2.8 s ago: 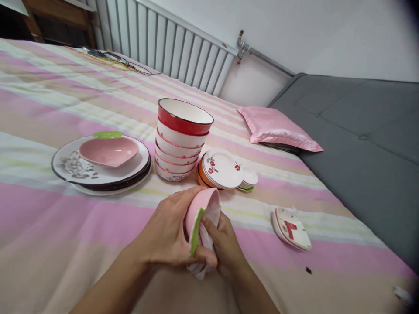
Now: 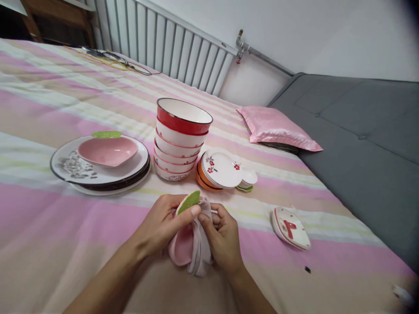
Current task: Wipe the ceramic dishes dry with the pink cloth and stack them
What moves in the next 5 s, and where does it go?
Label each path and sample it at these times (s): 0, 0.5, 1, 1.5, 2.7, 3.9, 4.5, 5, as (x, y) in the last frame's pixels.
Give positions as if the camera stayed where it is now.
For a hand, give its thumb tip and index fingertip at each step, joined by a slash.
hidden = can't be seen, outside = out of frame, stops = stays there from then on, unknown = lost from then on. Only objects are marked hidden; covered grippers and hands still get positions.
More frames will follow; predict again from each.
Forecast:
pink peach-shaped bowl with green leaf: (185, 235) (198, 204) (197, 207) (201, 210) (197, 216) (201, 225) (202, 218) (204, 219)
pale pink cloth: (201, 242) (207, 242) (204, 247) (206, 251) (212, 229) (220, 229) stops
left hand: (202, 207)/(201, 215) (210, 221)/(205, 186) (213, 243)/(205, 180) (213, 247)/(210, 184) (209, 240)/(209, 190) (207, 242)/(212, 195) (207, 235)/(209, 186) (211, 245)/(212, 189)
right hand: (201, 214)/(200, 208) (208, 208)/(210, 205) (204, 218)/(208, 200) (199, 219)/(206, 198) (209, 208)/(211, 201) (221, 206)/(214, 203) (223, 199)/(212, 197) (221, 200)/(211, 195)

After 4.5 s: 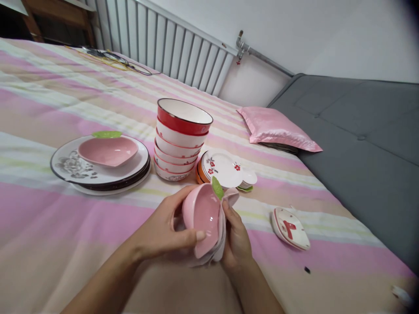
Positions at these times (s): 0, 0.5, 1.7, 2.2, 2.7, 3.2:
pink peach-shaped bowl with green leaf: (202, 218) (204, 219) (188, 218) (184, 214) (191, 231) (190, 226)
left hand: (208, 235)/(209, 187) (211, 245)/(212, 190) (179, 196)/(203, 183) (177, 189)/(199, 183) (197, 208)/(208, 207) (192, 199)/(196, 199)
right hand: (223, 199)/(212, 198) (221, 200)/(211, 196) (229, 196)/(217, 190) (237, 198)/(224, 191) (234, 197)/(221, 190) (214, 205)/(211, 192)

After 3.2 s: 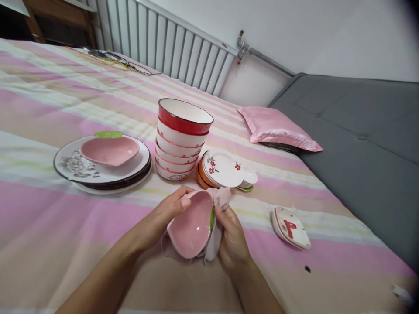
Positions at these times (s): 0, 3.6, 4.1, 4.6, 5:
pink peach-shaped bowl with green leaf: (191, 224) outside outside outside outside
pale pink cloth: (216, 229) outside outside outside outside
right hand: (215, 204)/(212, 191) outside/(193, 295) unknown

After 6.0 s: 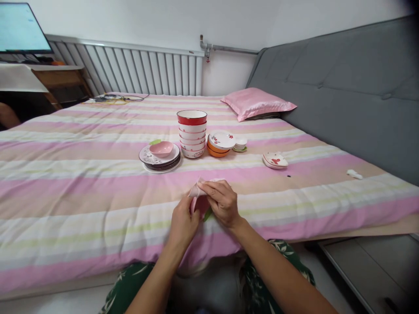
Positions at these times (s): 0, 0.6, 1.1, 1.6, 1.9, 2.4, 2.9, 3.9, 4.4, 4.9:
pink peach-shaped bowl with green leaf: (201, 204) (199, 200) (187, 192) (180, 189) (187, 189) (209, 192) (202, 199) (199, 192) (196, 193) hidden
pale pink cloth: (199, 189) (217, 196) (215, 199) (216, 197) (218, 195) (222, 203) (222, 205) (214, 191) (210, 183) (211, 188)
left hand: (195, 210)/(201, 195) (192, 209)/(191, 184) (182, 203)/(177, 182) (180, 198)/(170, 182) (190, 198)/(178, 180) (211, 207)/(204, 184) (196, 204)/(187, 180) (206, 197)/(195, 200) (207, 200)/(196, 202) (194, 204)/(193, 198)
right hand: (207, 191)/(198, 184) (209, 188)/(203, 183) (209, 188)/(210, 196) (213, 183)/(213, 187) (216, 180)/(216, 187) (218, 176)/(215, 184) (210, 189)/(207, 191) (214, 183)/(209, 174) (210, 187)/(204, 175) (192, 208)/(182, 198)

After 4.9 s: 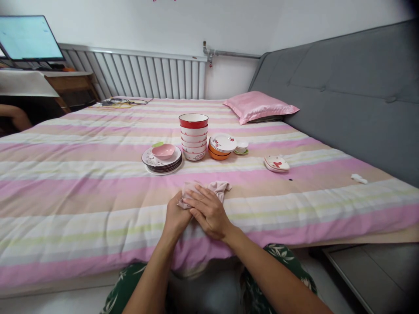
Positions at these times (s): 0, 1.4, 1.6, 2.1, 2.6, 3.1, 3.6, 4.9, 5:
pink peach-shaped bowl with green leaf: hidden (192, 206) (202, 201) (196, 202) (194, 199) (193, 197) (194, 197) (192, 204) (195, 203)
left hand: (194, 206)/(193, 200) (200, 208)/(199, 206) (203, 211)/(198, 210) (201, 210)/(197, 207) (195, 209)/(198, 200) (202, 205)/(196, 202) (203, 204)/(198, 198) (204, 210)/(203, 203) (205, 213)/(204, 206)
right hand: (191, 209)/(182, 199) (197, 198)/(188, 187) (209, 186)/(200, 179) (203, 194)/(196, 180) (191, 208)/(182, 194) (202, 191)/(198, 178) (205, 188)/(197, 193) (201, 200)/(195, 182) (204, 195)/(196, 183)

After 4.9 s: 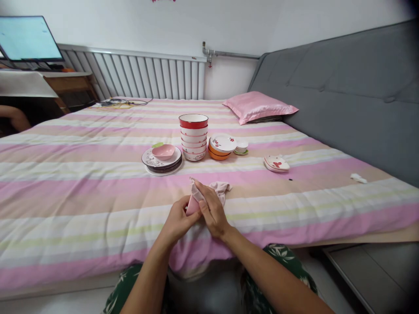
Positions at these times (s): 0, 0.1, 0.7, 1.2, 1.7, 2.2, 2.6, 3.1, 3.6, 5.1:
pink peach-shaped bowl with green leaf: (192, 205) (196, 204) (188, 200) (190, 203) (192, 206) (183, 203) (165, 202) (168, 203) (185, 208) (183, 206)
left hand: (205, 211)/(204, 204) (206, 213)/(205, 207) (197, 198)/(196, 199) (181, 190)/(182, 205) (189, 195)/(190, 209) (177, 189)/(177, 207) (171, 190)/(169, 205) (176, 193)/(170, 212) (186, 196)/(182, 214) (176, 188)/(177, 193)
right hand: (201, 200)/(195, 182) (205, 196)/(196, 184) (200, 198)/(196, 182) (190, 213)/(184, 192) (197, 203)/(192, 184) (195, 204)/(192, 186) (186, 218)/(180, 197) (188, 218)/(183, 195) (202, 201)/(193, 188) (196, 202)/(193, 188)

